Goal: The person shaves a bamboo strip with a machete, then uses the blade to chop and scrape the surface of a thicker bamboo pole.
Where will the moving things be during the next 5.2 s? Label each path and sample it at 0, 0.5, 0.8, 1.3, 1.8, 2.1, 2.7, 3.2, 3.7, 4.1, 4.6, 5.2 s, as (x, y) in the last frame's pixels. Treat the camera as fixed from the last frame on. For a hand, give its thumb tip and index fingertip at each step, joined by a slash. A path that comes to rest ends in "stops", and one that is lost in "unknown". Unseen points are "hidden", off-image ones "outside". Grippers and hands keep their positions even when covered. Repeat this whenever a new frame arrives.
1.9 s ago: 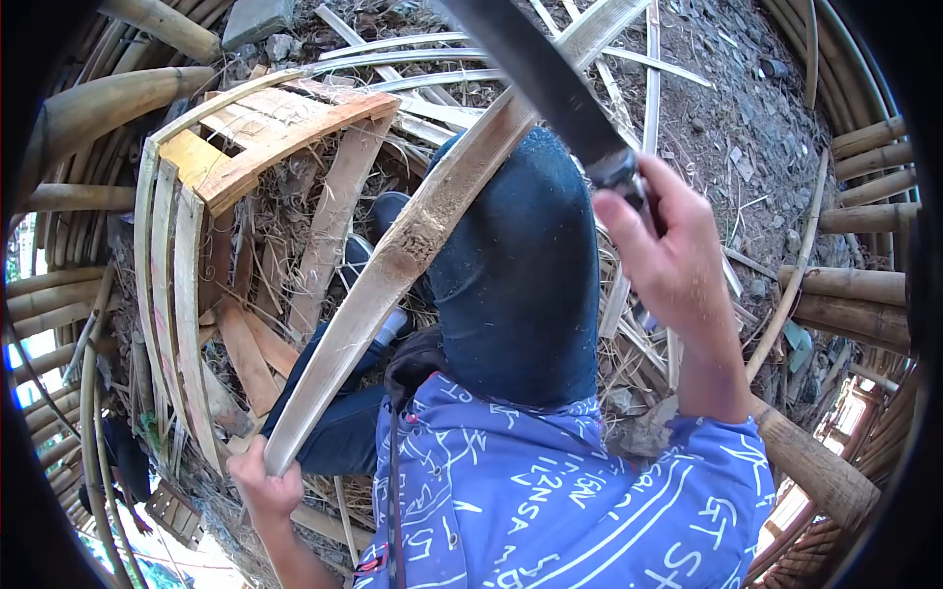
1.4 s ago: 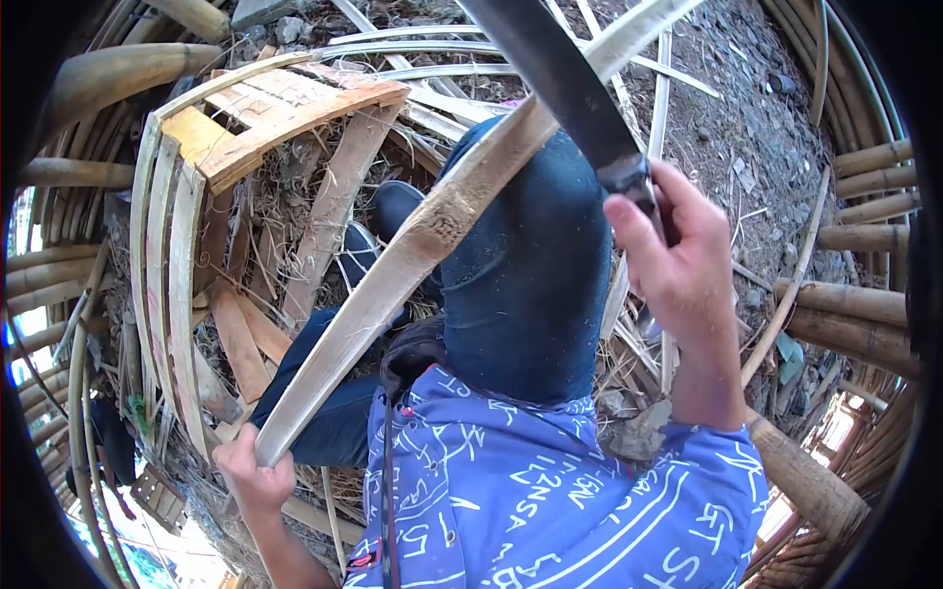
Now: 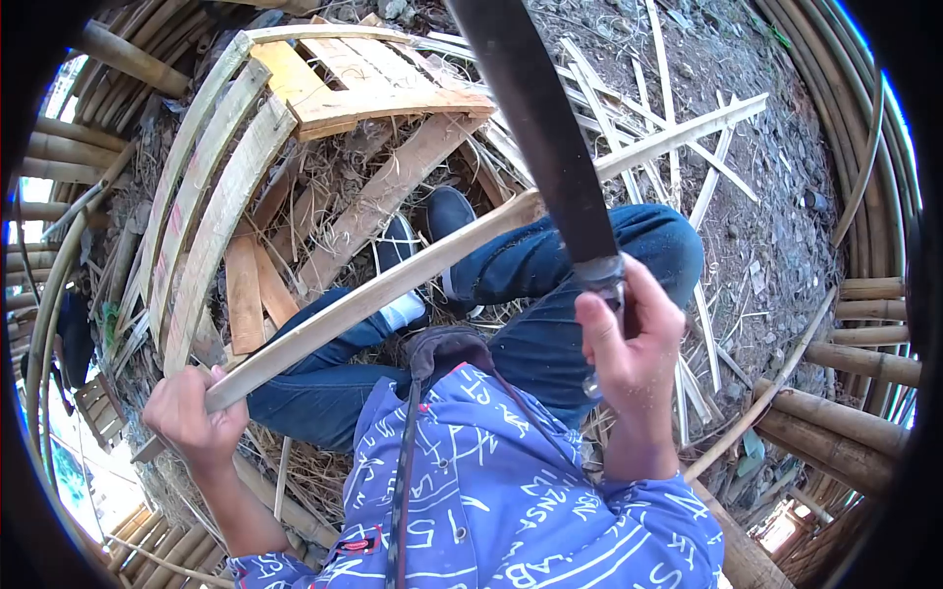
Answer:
machete: (554, 155) (583, 146) (595, 142) (545, 135) (555, 138) (566, 134) (559, 137) (590, 123) (546, 131) (517, 155) (488, 166) (517, 158)
long flat bamboo strip: (464, 241) (459, 246) (450, 246) (461, 228) (457, 216) (444, 228) (417, 256) (384, 283) (384, 285) (390, 270) (397, 259) (394, 259)
left hand: (213, 365)/(207, 391) (217, 353)/(207, 375) (225, 354)/(213, 374) (273, 323)/(251, 335) (317, 316)/(284, 327) (302, 320)/(275, 327) (296, 319)/(272, 328) (294, 313)/(270, 336) (330, 288)/(300, 304) (350, 271)/(319, 283) (355, 287)/(324, 275) (336, 282)/(302, 288)
right hand: (580, 285)/(593, 252) (581, 279)/(587, 252) (573, 277)/(582, 247) (563, 289)/(586, 249) (557, 289)/(588, 248) (562, 294)/(587, 253) (559, 291)/(572, 258) (542, 306)/(563, 262) (540, 300)/(553, 294) (529, 303)/(537, 297) (510, 305)/(519, 301) (529, 300)/(544, 287)

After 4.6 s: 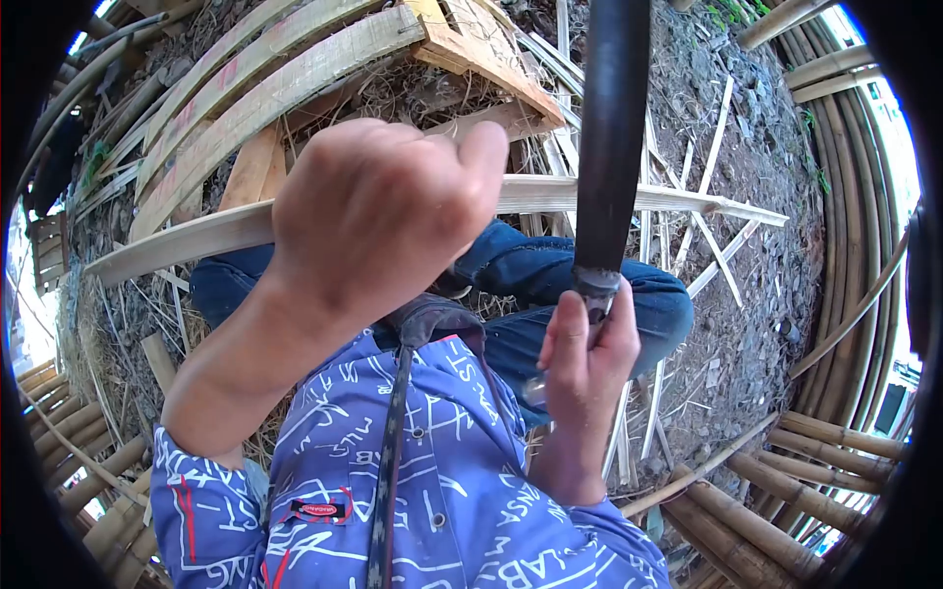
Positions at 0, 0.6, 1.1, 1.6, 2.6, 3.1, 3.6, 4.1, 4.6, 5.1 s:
machete: (609, 162) (629, 168) (761, 217) (733, 199) (725, 198) (717, 203) (689, 205) (679, 207) (645, 191) (649, 183)
long flat bamboo strip: (516, 193) (510, 191) (565, 218) (554, 207) (536, 221) (539, 226) (540, 223) (575, 226) (542, 228) (506, 222)
left hand: (444, 202)/(449, 168) (428, 188)/(413, 170) (411, 248)/(420, 196) (434, 253)/(429, 221) (420, 261)/(420, 235) (420, 270)/(424, 239) (450, 258)/(449, 225) (430, 266)/(416, 237) (423, 267)/(413, 244) (428, 256)/(428, 225)
right hand: (576, 282)/(577, 285) (591, 285)/(600, 282) (655, 302)/(678, 302) (628, 290)/(641, 294) (625, 299)/(637, 290) (618, 303)/(631, 290) (614, 308)/(626, 295) (607, 308)/(622, 293) (577, 308)/(591, 291) (569, 297)/(586, 278)

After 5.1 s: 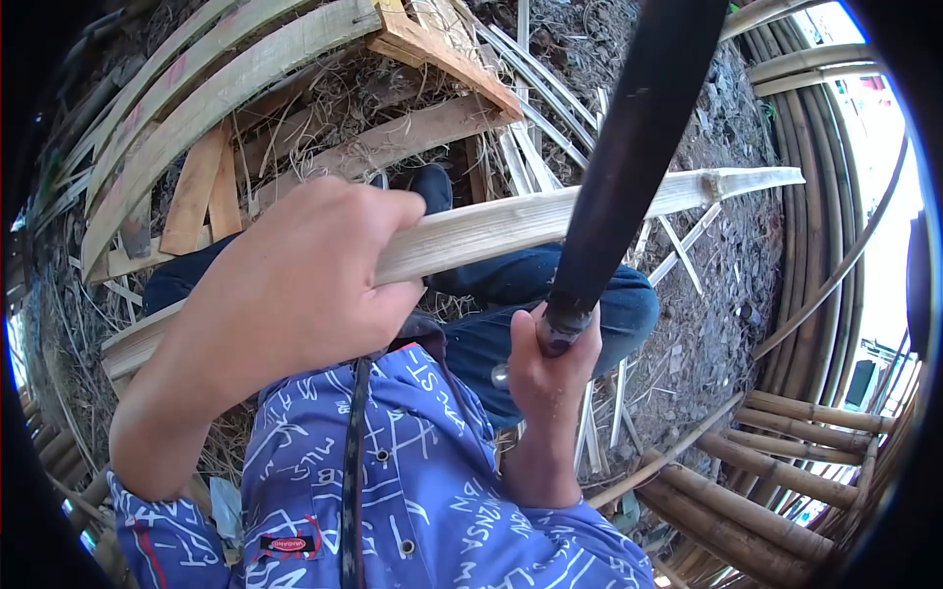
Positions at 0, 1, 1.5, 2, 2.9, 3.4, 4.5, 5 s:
machete: (620, 184) (638, 167) (770, 339) (724, 216) (655, 209) (738, 235) (687, 174) (686, 158)
long flat bamboo strip: (471, 233) (578, 154) (584, 296) (559, 212) (579, 270) (575, 273) (603, 294) (613, 291)
left hand: (388, 275)/(386, 239) (337, 284)/(319, 271) (382, 368)/(360, 355) (325, 328)/(287, 311) (353, 360)/(281, 328) (323, 365)/(237, 338) (394, 357)/(370, 337) (393, 353)/(377, 327)
right hand: (536, 304)/(554, 283) (546, 332)/(565, 298) (693, 375)/(707, 361) (659, 353)/(692, 355) (656, 335)/(676, 338) (709, 328)/(709, 327) (661, 328)/(668, 330) (660, 316)/(668, 318)

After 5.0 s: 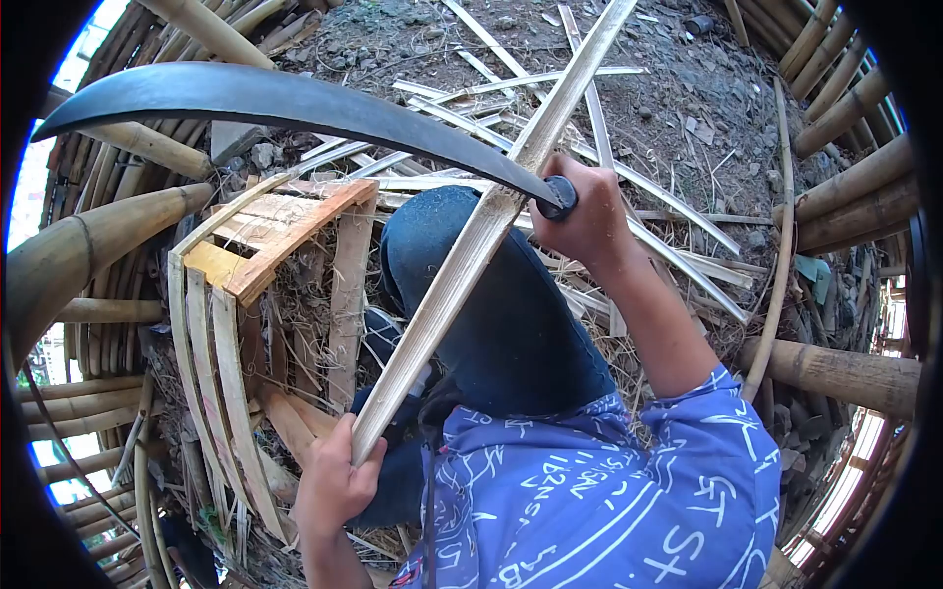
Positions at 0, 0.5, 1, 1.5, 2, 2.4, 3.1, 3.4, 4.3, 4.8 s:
machete: (368, 118) (370, 139) (394, 125) (390, 143) (397, 161) (656, 62) (556, 208) (366, 156) (618, 90) (377, 209)
long flat bamboo strip: (486, 228) (484, 216) (480, 198) (473, 200) (469, 206) (373, 223) (389, 216) (427, 226) (391, 255) (440, 273)
left hand: (381, 438)/(361, 433) (382, 432)/(362, 430) (380, 434)/(365, 435) (381, 434)/(366, 438) (374, 439)/(361, 440) (322, 469)/(320, 471) (334, 473)/(314, 471) (338, 469)/(317, 473) (314, 504)/(299, 508) (318, 499)/(299, 498)
right hand: (537, 192)/(546, 182) (539, 180)/(547, 165) (545, 164)/(558, 155) (547, 156)/(559, 147) (549, 148)/(564, 137) (625, 139)/(626, 149) (535, 214)/(548, 200) (527, 213)/(531, 189) (603, 167)/(606, 167) (547, 218)/(556, 194)

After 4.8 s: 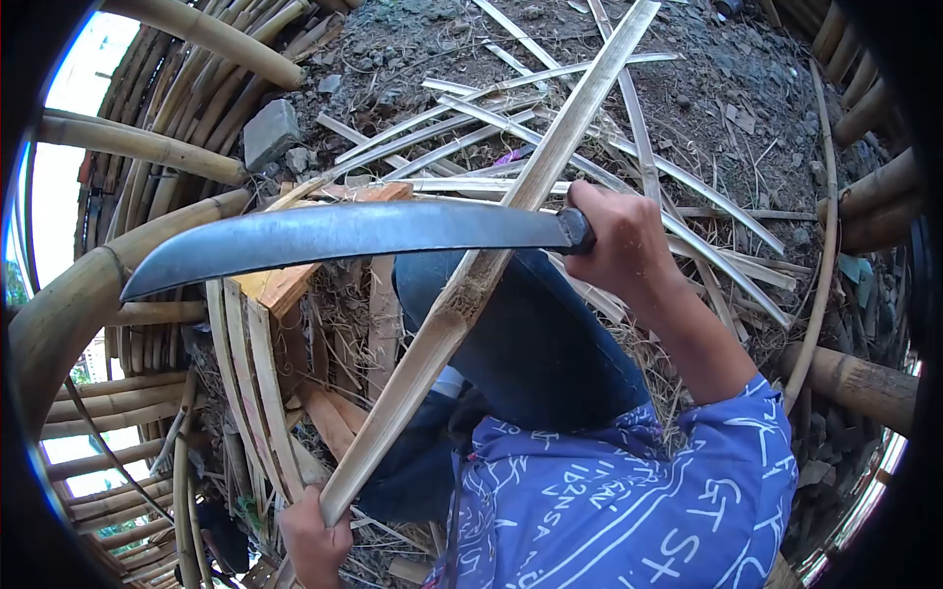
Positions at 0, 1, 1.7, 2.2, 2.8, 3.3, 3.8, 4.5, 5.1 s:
machete: (398, 228) (612, 84) (405, 205) (485, 100) (470, 102) (580, 76) (705, 84) (470, 154) (583, 63)
long flat bamboo strip: (471, 283) (479, 297) (497, 303) (497, 288) (486, 286) (470, 299) (500, 306) (483, 298) (471, 298)
left hand: (345, 502)/(327, 501) (339, 500)/(311, 513) (350, 500)/(336, 497) (349, 507)/(325, 501) (358, 512)/(330, 513) (324, 542)/(324, 541) (304, 522)/(308, 528) (329, 530)/(322, 540) (335, 537)/(308, 521)
right hand: (576, 230)/(585, 206) (641, 145)/(644, 147) (570, 269)/(574, 250) (608, 183)/(618, 181) (616, 156)/(623, 155) (640, 123)/(647, 126) (685, 155)/(690, 161) (631, 189)/(640, 177) (681, 134)/(687, 135)

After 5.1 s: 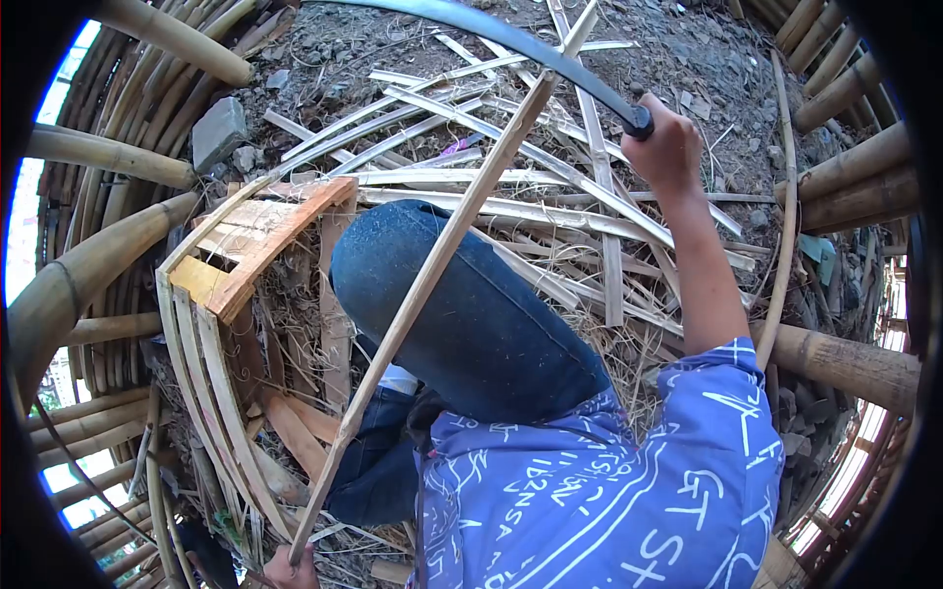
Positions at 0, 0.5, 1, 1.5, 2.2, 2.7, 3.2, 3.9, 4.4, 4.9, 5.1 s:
machete: (530, 47) (542, 38) (538, 31) (648, 78) (542, 41) (565, 47) (589, 55) (474, 2) outside (462, 3) outside
long flat bamboo strip: (420, 292) (419, 284) (407, 279) (412, 292) (407, 290) (328, 279) (321, 292) (333, 286) (284, 348) (358, 305) (384, 317)
left hand: (309, 547)/(280, 533) (301, 544)/(287, 548) (291, 543)/(290, 558) (290, 550)/(290, 565) (279, 548)/(279, 561) (276, 549)/(275, 561) (262, 555)/(261, 567) (244, 557)/(242, 567) (256, 578)/(254, 585) (292, 580)/(290, 588) (313, 588)/outside
right hand: (633, 117)/(639, 118) (648, 113)/(653, 111) (656, 102)/(659, 98) (647, 148)/(650, 152) (632, 99)/(641, 107) (676, 104)/(684, 101) (572, 106)/(593, 128) (441, 30)/(448, 33) (552, 13)/(556, 17) (482, 72)/(476, 63) (449, 67)/(433, 54)

